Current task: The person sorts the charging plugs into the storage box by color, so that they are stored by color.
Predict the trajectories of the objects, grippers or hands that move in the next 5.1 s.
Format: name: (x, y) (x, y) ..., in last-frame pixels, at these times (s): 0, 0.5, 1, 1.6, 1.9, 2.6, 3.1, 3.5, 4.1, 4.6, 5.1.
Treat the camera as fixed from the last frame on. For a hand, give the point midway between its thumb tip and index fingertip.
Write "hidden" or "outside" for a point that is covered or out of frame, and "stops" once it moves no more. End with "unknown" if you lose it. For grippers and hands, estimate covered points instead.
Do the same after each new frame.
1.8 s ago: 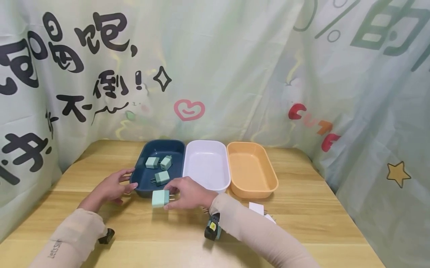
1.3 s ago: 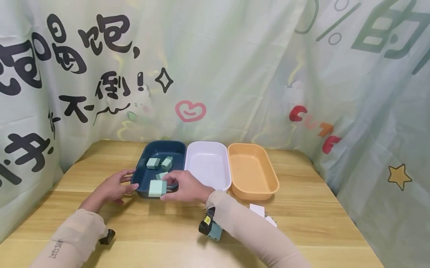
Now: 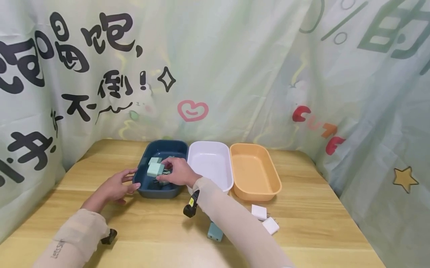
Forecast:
mint green charging plug: (155, 170) (153, 167) (150, 168) (149, 183) stops
right hand: (161, 172) (159, 169) (157, 170) (158, 173) (163, 176) (182, 186) (196, 192) (207, 197) (227, 209) (233, 217) (235, 219)

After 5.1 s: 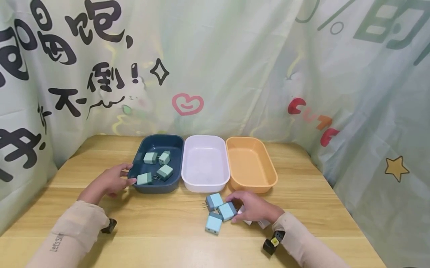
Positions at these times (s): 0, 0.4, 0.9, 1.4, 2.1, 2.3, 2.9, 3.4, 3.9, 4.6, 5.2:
two-tone blue charging plug: (227, 211) (228, 212) (227, 210) (227, 203) (224, 191) (223, 188) (220, 177) (216, 168) (214, 164) (206, 155) (201, 153)
right hand: (232, 212) (233, 212) (233, 212) (233, 205) (230, 195) (229, 191) (226, 180) (223, 171) (220, 167) (212, 158) (208, 155)

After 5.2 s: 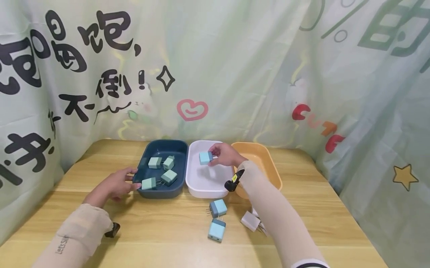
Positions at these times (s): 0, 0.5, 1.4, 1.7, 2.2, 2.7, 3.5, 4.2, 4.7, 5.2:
two-tone blue charging plug: (206, 158) (204, 158) (200, 157) (203, 171) stops
right hand: (212, 160) (210, 161) (205, 158) (206, 156) (208, 157) (212, 166) (220, 189) (225, 205) (227, 207) (226, 211)

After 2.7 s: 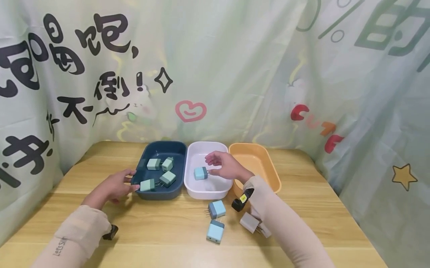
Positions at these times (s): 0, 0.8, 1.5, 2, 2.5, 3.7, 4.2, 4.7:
two-tone blue charging plug: (217, 209) (217, 209) (217, 209) (217, 209) (216, 211) (219, 206) (217, 201) (212, 190)
right hand: (210, 167) (218, 189) (223, 206) (225, 208) (224, 212) (225, 210) (224, 205) (219, 193)

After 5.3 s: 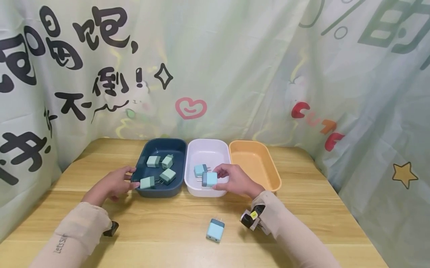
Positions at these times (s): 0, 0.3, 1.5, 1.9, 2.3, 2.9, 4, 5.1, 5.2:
two-tone blue charging plug: (210, 179) (208, 174) (205, 163) (205, 163) (204, 159) (203, 155) (200, 155) (203, 160) (203, 160)
right hand: (216, 182) (214, 177) (211, 166) (211, 165) (210, 162) (208, 158) (206, 156) (214, 162) (214, 164)

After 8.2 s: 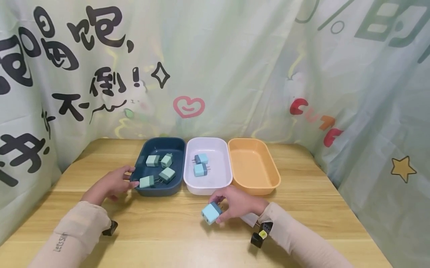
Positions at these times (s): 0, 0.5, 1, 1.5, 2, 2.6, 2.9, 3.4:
two-tone blue charging plug: (212, 214) (209, 203) (207, 190) (206, 178) (207, 169) (206, 160) (209, 157) (211, 158)
right hand: (216, 216) (213, 206) (211, 192) (210, 181) (211, 171) (212, 162) (214, 159) (216, 160)

